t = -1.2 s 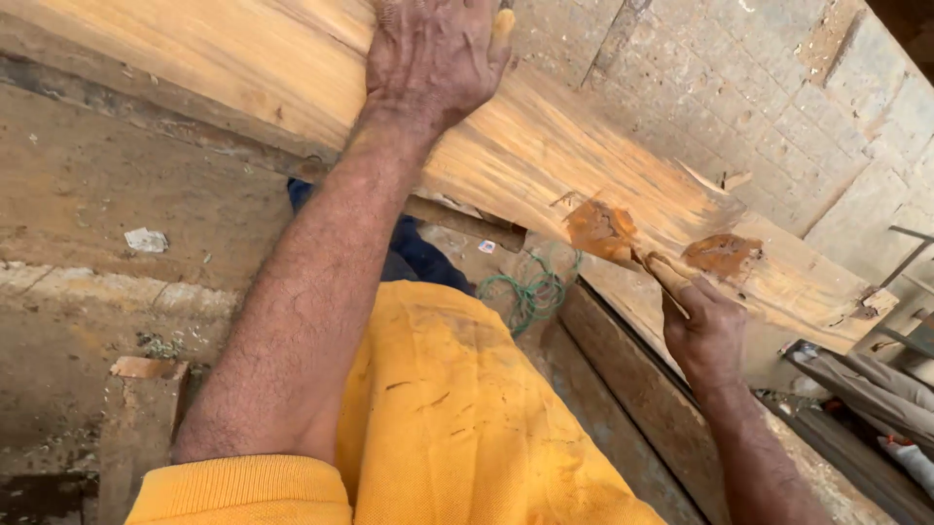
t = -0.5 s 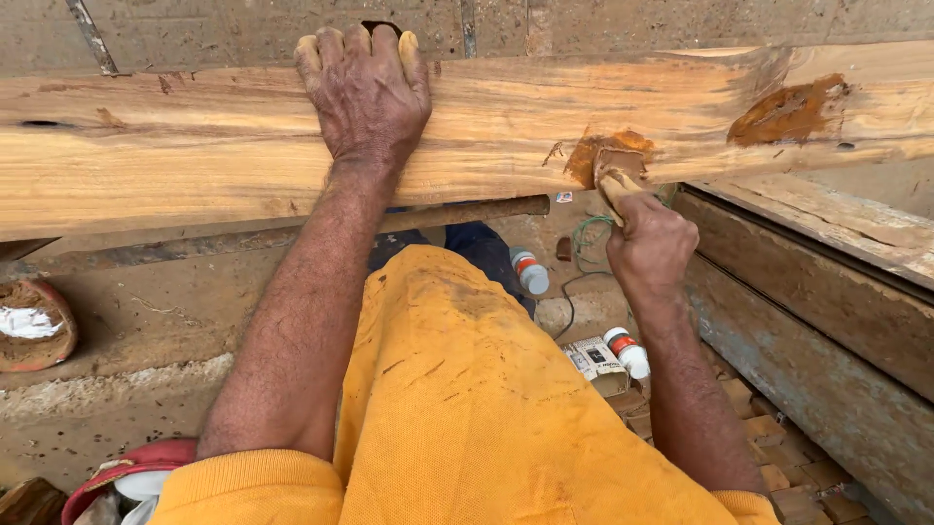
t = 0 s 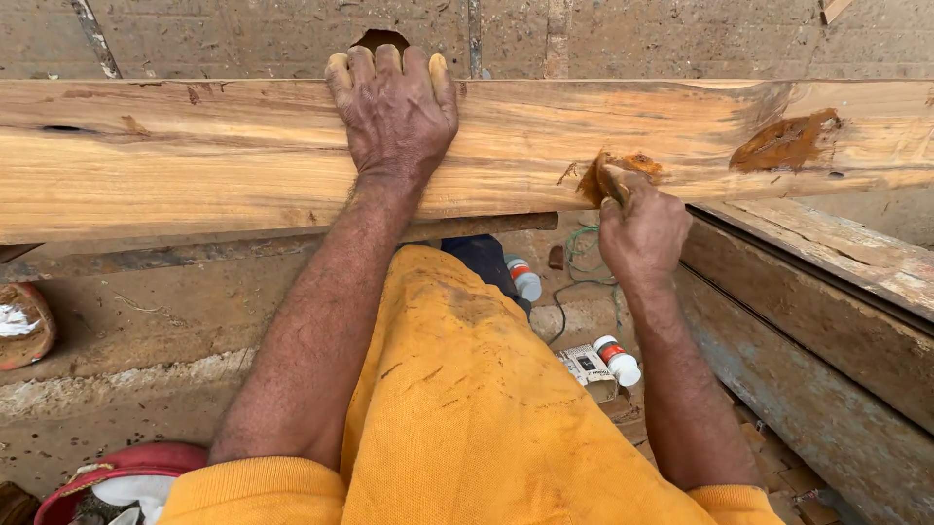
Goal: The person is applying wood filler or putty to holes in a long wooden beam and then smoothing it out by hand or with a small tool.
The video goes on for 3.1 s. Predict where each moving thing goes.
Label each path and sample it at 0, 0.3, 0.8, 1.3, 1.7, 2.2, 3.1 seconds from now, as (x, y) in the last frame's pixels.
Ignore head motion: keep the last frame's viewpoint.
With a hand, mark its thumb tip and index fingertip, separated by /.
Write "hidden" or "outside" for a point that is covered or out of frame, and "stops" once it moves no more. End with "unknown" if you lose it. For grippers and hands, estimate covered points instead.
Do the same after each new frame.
long wooden plank with putty patches: (598, 139) (626, 148) (613, 135) (605, 125) (600, 113) (607, 143) (587, 168)
small flat putty scraper: (603, 175) (650, 221) (757, 234) (902, 234) outside (900, 202) (881, 201)
left hand: (437, 66)/(412, 74) (451, 67)/(424, 79) (443, 50)/(413, 70) (450, 31)/(426, 48) (439, 31)/(423, 41) (438, 71)/(417, 81) (410, 125)/(397, 141)
right hand: (614, 206)/(631, 178) (649, 249)/(652, 214) (750, 254)/(771, 229) (874, 249)/(908, 229) (913, 209)/outside (896, 221)/(908, 208) (881, 249)/(883, 242)

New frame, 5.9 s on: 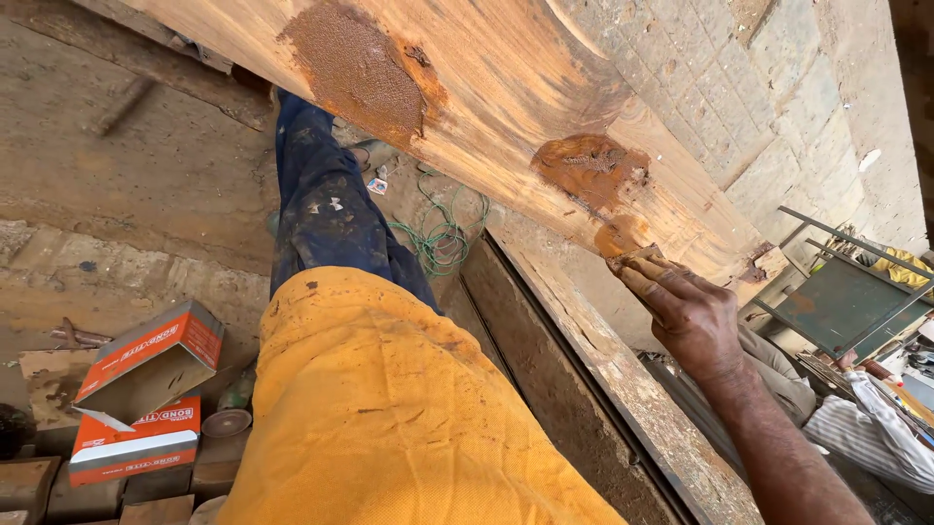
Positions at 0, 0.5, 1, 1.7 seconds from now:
small flat putty scraper: (636, 260) (655, 310) (605, 328) (572, 321)
right hand: (670, 290)/(622, 267) (648, 336)/(653, 317) (595, 337)/(618, 329) (569, 335)/(584, 326)

